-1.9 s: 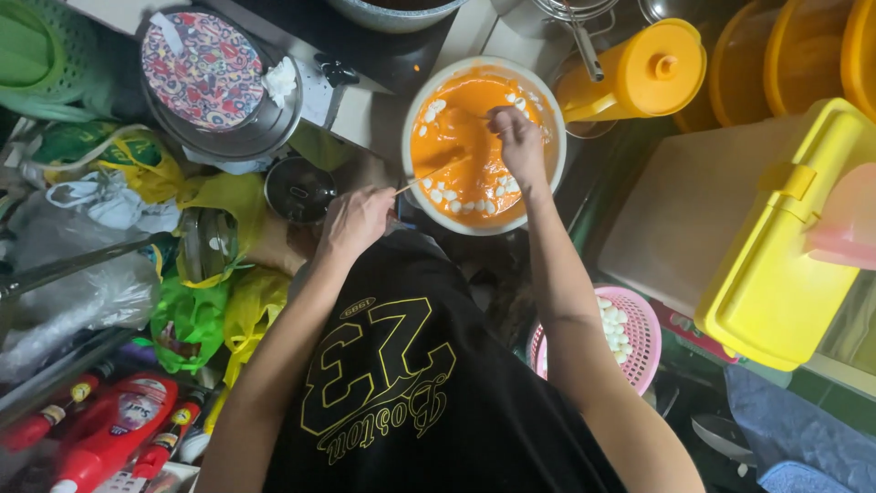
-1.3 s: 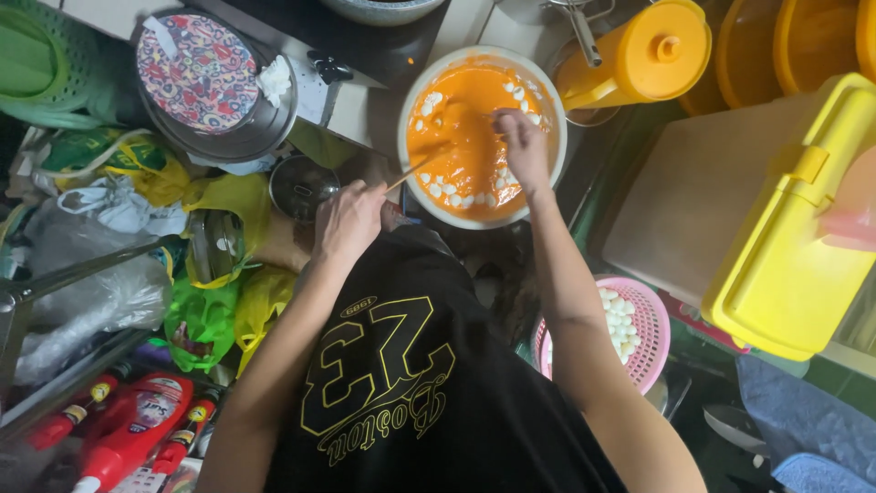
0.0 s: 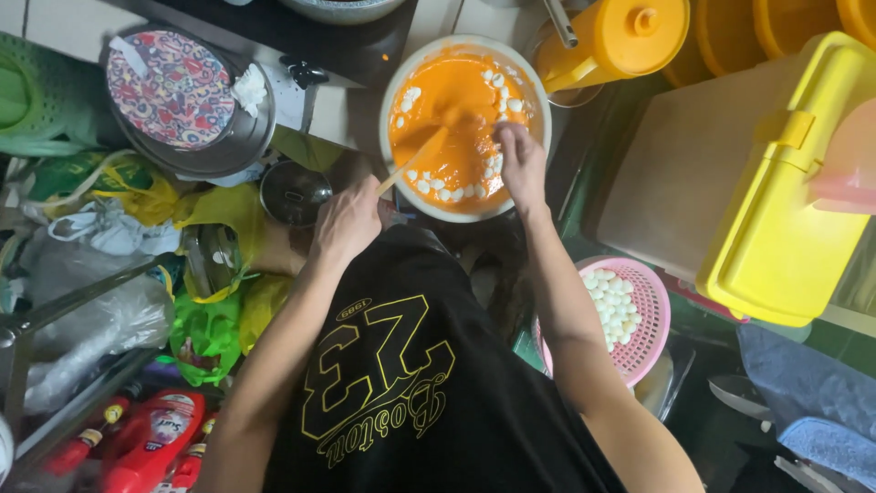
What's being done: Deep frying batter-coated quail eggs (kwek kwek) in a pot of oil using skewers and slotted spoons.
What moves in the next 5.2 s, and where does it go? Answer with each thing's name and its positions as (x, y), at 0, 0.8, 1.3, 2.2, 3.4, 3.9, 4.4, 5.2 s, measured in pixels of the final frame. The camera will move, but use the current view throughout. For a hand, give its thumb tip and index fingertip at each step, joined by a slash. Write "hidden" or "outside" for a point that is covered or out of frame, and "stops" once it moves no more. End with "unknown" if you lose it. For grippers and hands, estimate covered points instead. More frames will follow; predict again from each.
wooden spatula: (411, 162) (407, 174) (410, 173) (413, 169) (415, 175) (412, 157) (403, 160) (387, 160)
metal spoon: (482, 126) (484, 124) (515, 121) (519, 107) (474, 131) (476, 156) outside (448, 47)
batter-coated quail egg: (453, 115) (446, 114) hidden hidden (446, 130) (451, 152) outside outside
left hand: (373, 202)/(378, 200) (381, 208)/(371, 202) (384, 198)/(377, 203) (382, 197)/(379, 200) (377, 200)/(379, 201) (373, 186)/(374, 183) (375, 186)/(373, 185) (358, 190)/(363, 178)
right hand: (510, 127)/(497, 125) (524, 124)/(511, 122) (537, 125)/(532, 124) (545, 121)/(533, 116) (509, 127)/(497, 129) (513, 141)/(497, 144) outside outside

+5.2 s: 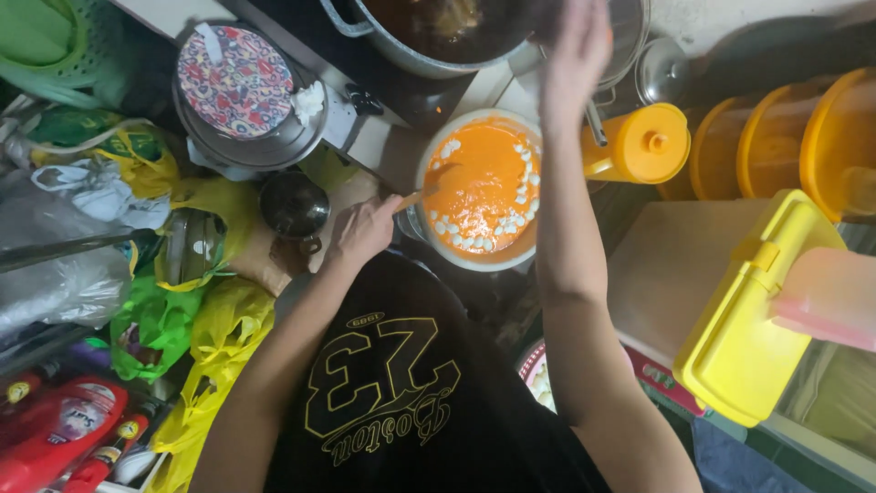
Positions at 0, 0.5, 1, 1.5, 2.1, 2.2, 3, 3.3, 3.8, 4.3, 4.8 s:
metal spoon: (507, 117) (498, 151) (508, 164) (517, 158) (517, 168) (513, 170) (496, 177) (514, 182) (506, 178) (464, 11) (460, 12)
batter-coated quail egg: hidden hidden (470, 154) (476, 158) (485, 164) (485, 167) (470, 175) (479, 178) (473, 181) (447, 14) (442, 14)
left hand: (387, 214)/(395, 205) (404, 219)/(404, 214) (396, 221)/(399, 220) (399, 224)/(402, 222) (399, 223)/(401, 221) (400, 223)/(402, 220) (400, 222)/(402, 219) (394, 219)/(396, 212) (400, 218)/(402, 208) (398, 225)/(396, 216) (397, 225)/(393, 219)
right hand: (572, 6)/(554, 13) (515, 160)/(507, 155) (538, 163)/(526, 162) (537, 172)/(528, 164) (543, 170)/(532, 170) (537, 169)/(527, 169) (524, 176)/(514, 174) (543, 181)/(529, 180) (551, 161)/(531, 171) (482, 8)/(475, 13) (484, 1)/(482, 6)

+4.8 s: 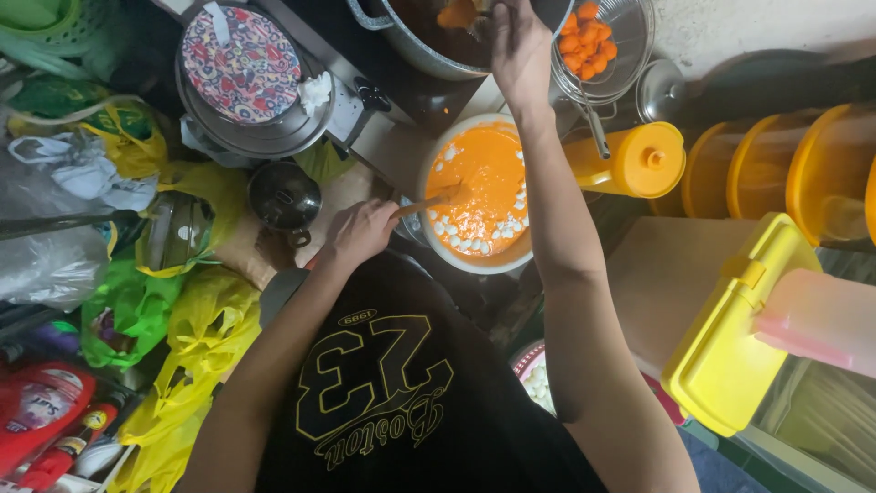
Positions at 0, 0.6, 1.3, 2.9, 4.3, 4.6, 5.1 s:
metal spoon: (478, 15) (525, 137) (500, 171) hidden hidden (516, 217) (514, 212)
batter-coated quail egg: (456, 15) hidden hidden outside stops
left hand: (394, 223)/(391, 216) (390, 218)/(397, 214) (406, 225)/(411, 221) outside outside (119, 146)/(57, 111) (386, 224)/(387, 179)
right hand: (503, 6)/(499, 11) (568, 144)/(554, 145) (531, 177)/(520, 175) unknown

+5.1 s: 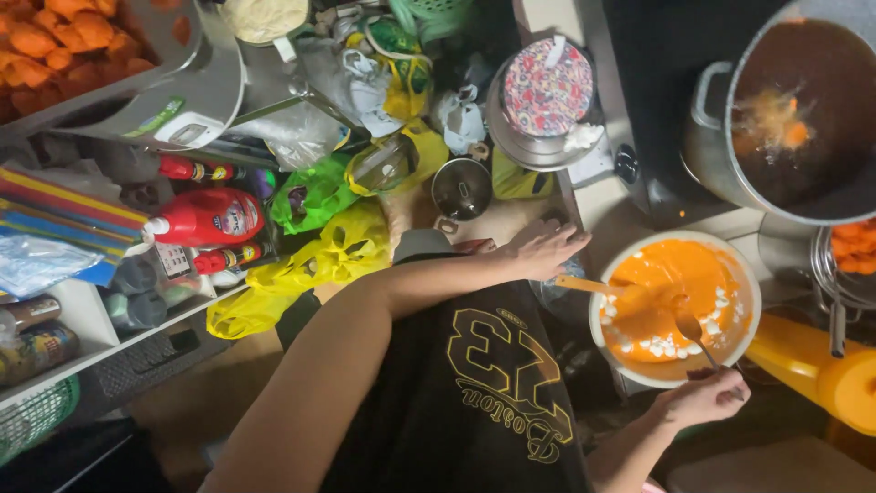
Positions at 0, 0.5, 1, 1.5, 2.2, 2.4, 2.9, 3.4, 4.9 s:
wooden spatula: (597, 288) (624, 293) (617, 286) (619, 284) (620, 279) (619, 279) (622, 283) (625, 275) (623, 276)
metal spoon: (695, 336) (713, 337) (717, 311) (706, 316) (709, 308) (741, 319) (693, 310) (682, 320) (822, 174)
batter-coated quail egg: hidden hidden hidden (693, 293) (698, 287) (697, 286) (680, 290) (673, 301) (816, 162)
left hand: (562, 266)/(592, 234) (582, 306)/(607, 286) (577, 283)/(583, 280) (579, 277)/(580, 277) (583, 278)/(576, 273) (584, 278)/(578, 272) (584, 278)/(578, 274) (593, 272)/(591, 265) (575, 264)/(590, 265)
right hand: (738, 377)/(726, 375) (734, 374)/(728, 368) (723, 331)/(717, 320) (734, 337)/(722, 330) (733, 331)/(723, 320) (750, 342)/(741, 330) (708, 320)/(701, 312) (719, 344)/(706, 333) (846, 174)/(835, 170)

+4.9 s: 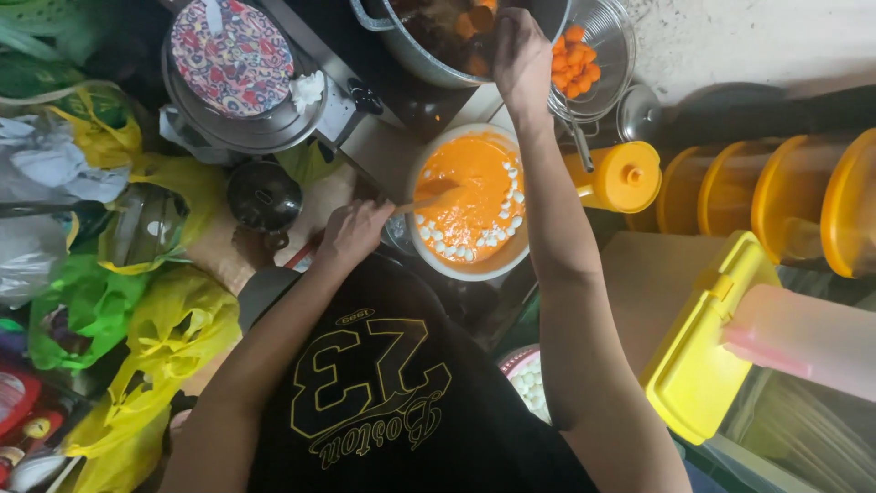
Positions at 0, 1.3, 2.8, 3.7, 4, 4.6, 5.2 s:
wooden spatula: (422, 203) (430, 215) (436, 212) (428, 207) (431, 201) (406, 225) (398, 224)
metal spoon: (491, 27) (509, 178) (499, 180) (498, 209) (474, 224) (482, 19) (483, 1)
batter-coated quail egg: hidden hidden (475, 187) (464, 201) (442, 220) (460, 10) outside
left hand: (374, 219)/(388, 211) (388, 232)/(386, 234) (392, 228)/(387, 230) (396, 222)/(396, 213) (398, 220)/(399, 211) (373, 230)/(362, 209) (234, 332)/(215, 336)
right hand: (506, 19)/(499, 18) (511, 186)/(508, 181) (515, 191)/(507, 186) (529, 213)/(516, 211) (514, 218)/(501, 219) (514, 28)/(500, 22) outside

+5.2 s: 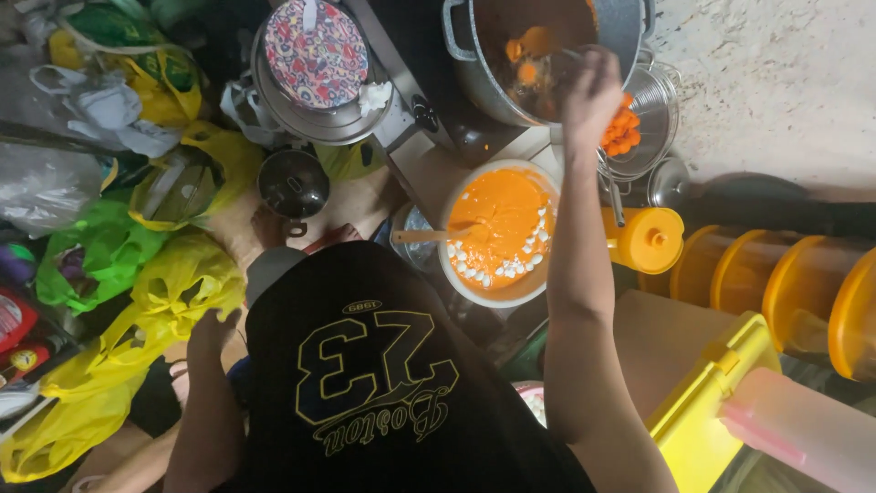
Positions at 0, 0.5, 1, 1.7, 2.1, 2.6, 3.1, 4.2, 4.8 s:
wooden spatula: (433, 236) (433, 236) (433, 236) (433, 236) (433, 236) (449, 232) (460, 230) stops
metal spoon: (560, 51) (537, 176) (521, 267) (516, 252) (547, 231) (535, 217) (540, 213) (540, 220) (519, 223)
batter-coated quail egg: (535, 41) (521, 73) (521, 73) (521, 73) hidden hidden hidden hidden hidden
left hand: (241, 304)/(221, 305) (217, 260)/(204, 248) (49, 116)/(57, 148) (194, 177)/(187, 158) (366, 198)/(370, 173) (407, 243)/(418, 232) (412, 247)/(413, 239) (414, 240)/(416, 238) (417, 241)/(413, 240)
right hand: (599, 58)/(586, 53) (613, 239)/(608, 256) (554, 276)/(542, 272) (547, 261)/(544, 261) (568, 254)/(563, 246) (553, 230)/(545, 223) (545, 219)/(540, 215) (562, 229)/(551, 225) (534, 224)/(526, 222)

